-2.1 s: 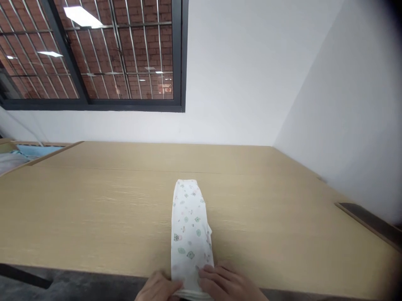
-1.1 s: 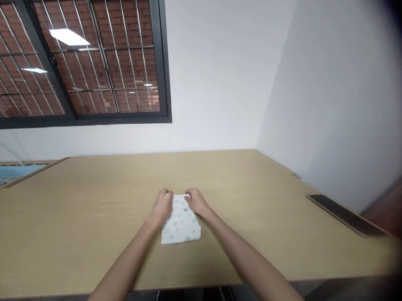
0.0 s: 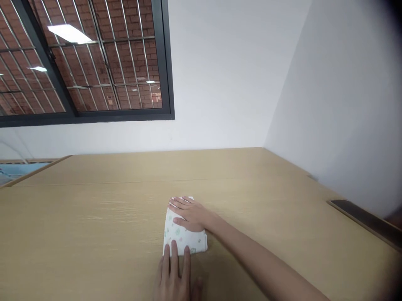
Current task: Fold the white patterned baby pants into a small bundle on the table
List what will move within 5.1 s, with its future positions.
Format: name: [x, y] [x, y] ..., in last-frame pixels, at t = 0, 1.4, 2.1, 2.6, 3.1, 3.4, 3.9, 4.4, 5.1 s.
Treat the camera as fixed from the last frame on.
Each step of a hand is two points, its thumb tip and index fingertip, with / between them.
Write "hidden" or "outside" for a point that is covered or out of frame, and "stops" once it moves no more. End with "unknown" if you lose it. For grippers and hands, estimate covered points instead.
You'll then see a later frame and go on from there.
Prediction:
white patterned baby pants: [184, 229] [184, 209] [180, 203] [181, 207] [184, 204] [185, 202] [190, 209] [185, 204] [187, 206]
left hand: [192, 271]/[186, 248] [174, 207]/[173, 204] [185, 212]/[186, 196] [185, 216]/[172, 199] [187, 219]/[181, 201] [172, 209]/[179, 201] [185, 213]/[181, 199] [199, 237]/[206, 222] [198, 231]/[201, 226]
right hand: [174, 221]/[167, 206] [193, 201]/[193, 201] [185, 200]/[180, 191] [186, 209]/[185, 195] [190, 220]/[186, 197] [195, 206]/[188, 194] [197, 189]/[202, 184] [186, 207]/[177, 197] [190, 199]/[186, 188]

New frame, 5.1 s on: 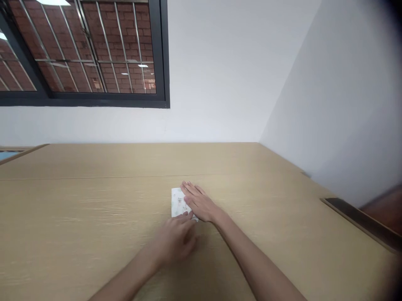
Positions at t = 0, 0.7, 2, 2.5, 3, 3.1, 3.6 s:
white patterned baby pants: [182, 205] [184, 205] hidden outside outside [174, 266] [179, 231]
left hand: [195, 234]/[197, 227] [176, 204]/[173, 209] unknown

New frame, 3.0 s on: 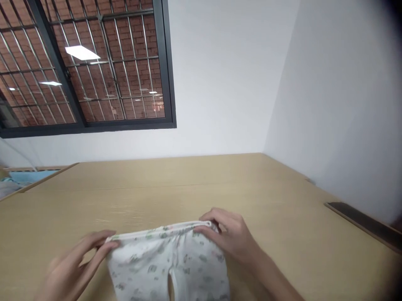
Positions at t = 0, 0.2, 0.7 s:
white patterned baby pants: [170, 263] [183, 248] [188, 235]
right hand: [197, 225]/[197, 226] [209, 202]/[203, 204] [206, 192]/[205, 194]

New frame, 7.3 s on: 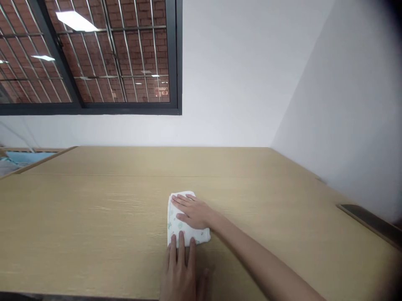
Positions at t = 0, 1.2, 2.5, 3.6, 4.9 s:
white patterned baby pants: [185, 222] [187, 204] [186, 195] [189, 197] [192, 200]
left hand: [196, 265]/[194, 239] [171, 199]/[172, 203] [188, 215]/[191, 194] [178, 205]/[182, 191] [203, 233]/[210, 222]
right hand: [177, 217]/[170, 201] [195, 202]/[193, 200] [184, 204]/[181, 190] [202, 205]/[192, 188] [187, 211]/[175, 212]

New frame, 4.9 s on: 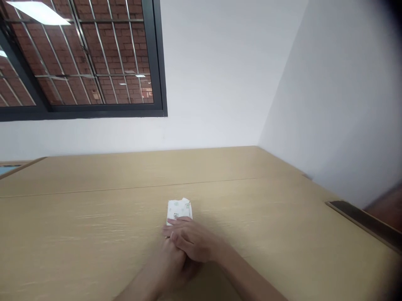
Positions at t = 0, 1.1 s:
left hand: [194, 255]/[201, 240] [172, 214]/[166, 222]
right hand: [173, 233]/[160, 235] [185, 210]/[184, 200]

